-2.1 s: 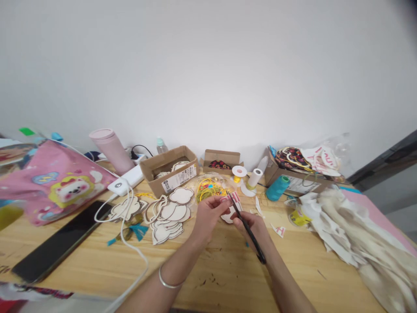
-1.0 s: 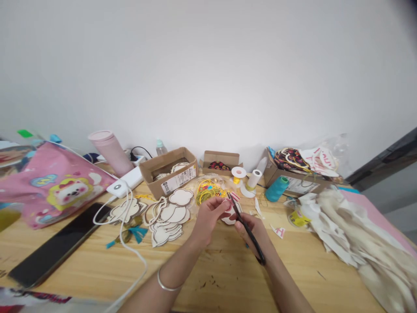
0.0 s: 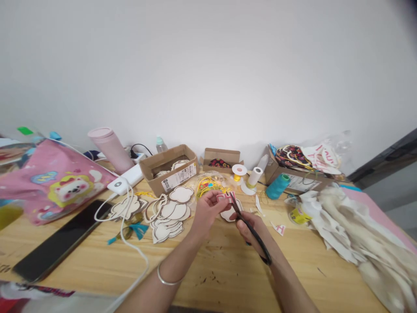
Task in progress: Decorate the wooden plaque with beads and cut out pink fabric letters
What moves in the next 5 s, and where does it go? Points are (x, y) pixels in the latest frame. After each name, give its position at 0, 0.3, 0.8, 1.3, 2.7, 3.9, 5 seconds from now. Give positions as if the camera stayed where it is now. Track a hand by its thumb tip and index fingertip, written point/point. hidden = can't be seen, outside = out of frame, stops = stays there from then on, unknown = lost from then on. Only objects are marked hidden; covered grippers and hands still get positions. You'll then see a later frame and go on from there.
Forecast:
black scissors: (251, 230) (249, 230) (247, 229) (248, 229) (248, 229) (257, 217) (253, 232)
left hand: (229, 198)/(225, 196) (230, 198)/(224, 196) (231, 199)/(225, 197) (231, 199)/(225, 196) (231, 199)/(225, 196) (231, 201)/(231, 200) (237, 204)/(238, 202)
right hand: (238, 219)/(232, 222) (235, 218)/(230, 221) (234, 217)/(230, 221) (235, 219)/(231, 221) (234, 217)/(233, 224) (244, 204)/(243, 200) (245, 227)/(246, 213)

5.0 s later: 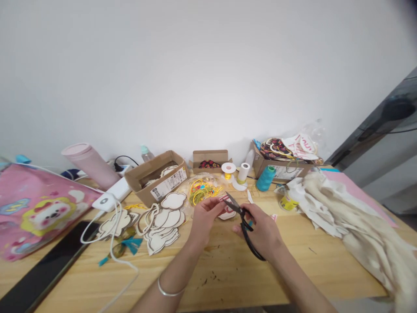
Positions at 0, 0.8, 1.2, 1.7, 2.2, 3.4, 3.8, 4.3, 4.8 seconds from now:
right hand: (238, 223)/(238, 209) (238, 220)/(238, 208) (238, 219)/(238, 208) (239, 219)/(239, 209) (236, 218)/(238, 212) (237, 217)/(239, 211) (237, 217)/(239, 213) stops

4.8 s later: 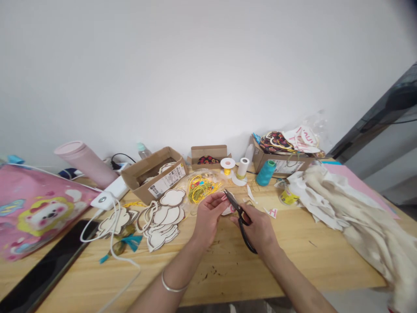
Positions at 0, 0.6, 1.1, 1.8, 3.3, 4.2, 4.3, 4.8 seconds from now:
black scissors: (242, 221) (282, 210) (293, 216) stops
left hand: (230, 201)/(226, 195) (230, 202)/(230, 196) (235, 204)/(234, 197) (218, 207)/(219, 203) (222, 221)/(223, 202) (226, 225)/(225, 203) stops
right hand: (235, 214)/(237, 211) (278, 210)/(278, 201) unknown

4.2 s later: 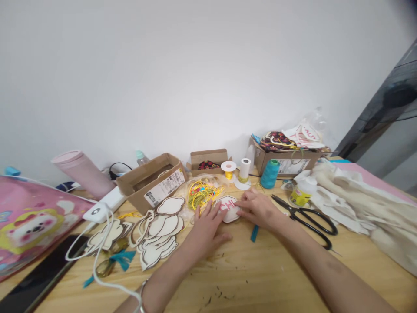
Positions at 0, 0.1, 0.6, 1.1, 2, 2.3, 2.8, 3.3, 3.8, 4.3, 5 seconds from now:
pink fabric letters: (227, 206) (227, 206) (228, 206) (228, 207) (228, 207) (230, 206) (226, 208) (225, 205) (225, 210) (212, 200) (216, 206)
gold bell with teal tassel: (255, 230) (255, 230) (255, 230) (255, 230) (255, 230) (255, 230) (255, 230) (255, 230) (255, 230) (255, 230) (255, 222)
left hand: (230, 235)/(228, 209) (229, 235)/(228, 209) (230, 234)/(228, 210) (229, 236)/(228, 211) (224, 220)/(226, 212) (231, 235)/(233, 210) (229, 226)/(232, 219) (227, 211)/(223, 200) (226, 211)/(226, 209) (211, 200)/(213, 204) (217, 205)/(219, 204)
right hand: (238, 211)/(236, 207) (238, 211)/(236, 207) (239, 210)/(236, 207) (238, 214)/(236, 212) (241, 198)/(248, 208) (235, 211)/(231, 208) (231, 204)/(231, 203) (231, 203)/(231, 205) (229, 210)/(225, 205) (229, 214)/(230, 214) (252, 198)/(256, 202)

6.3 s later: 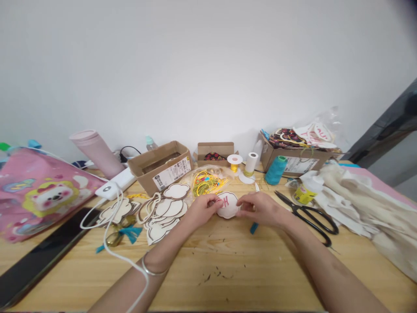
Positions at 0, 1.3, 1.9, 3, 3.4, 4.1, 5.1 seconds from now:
left hand: (224, 202)/(223, 208) (228, 213)/(231, 205) (240, 238)/(230, 206) (229, 244)/(227, 206) (226, 241)/(227, 206) (230, 246)/(232, 206) (228, 246)/(230, 207)
right hand: (238, 211)/(235, 205) (229, 200)/(228, 192) (238, 221)/(228, 205) (241, 226)/(229, 207) (241, 225)/(230, 207) (240, 218)/(231, 206) (241, 219)/(231, 210)

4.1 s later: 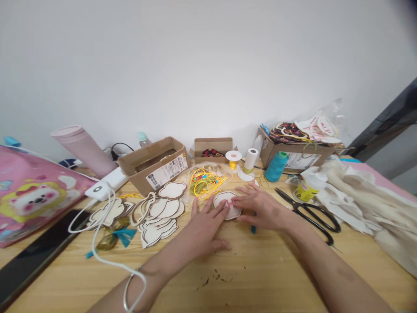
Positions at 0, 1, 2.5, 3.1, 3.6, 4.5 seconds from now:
black scissors: (310, 214) (310, 214) (310, 214) (310, 214) (302, 214) (336, 216)
pink fabric letters: (227, 203) (226, 204) (227, 203) (228, 205) (227, 203) (216, 188)
left hand: (229, 247)/(231, 205) (228, 247)/(229, 206) (228, 241)/(230, 207) (222, 205)/(218, 203) (225, 206)/(218, 202) (216, 189)/(209, 191)
right hand: (240, 218)/(230, 205) (240, 219)/(230, 209) (238, 218)/(231, 209) (245, 191)/(248, 194) (305, 216)/(307, 221) (315, 208)/(309, 196)

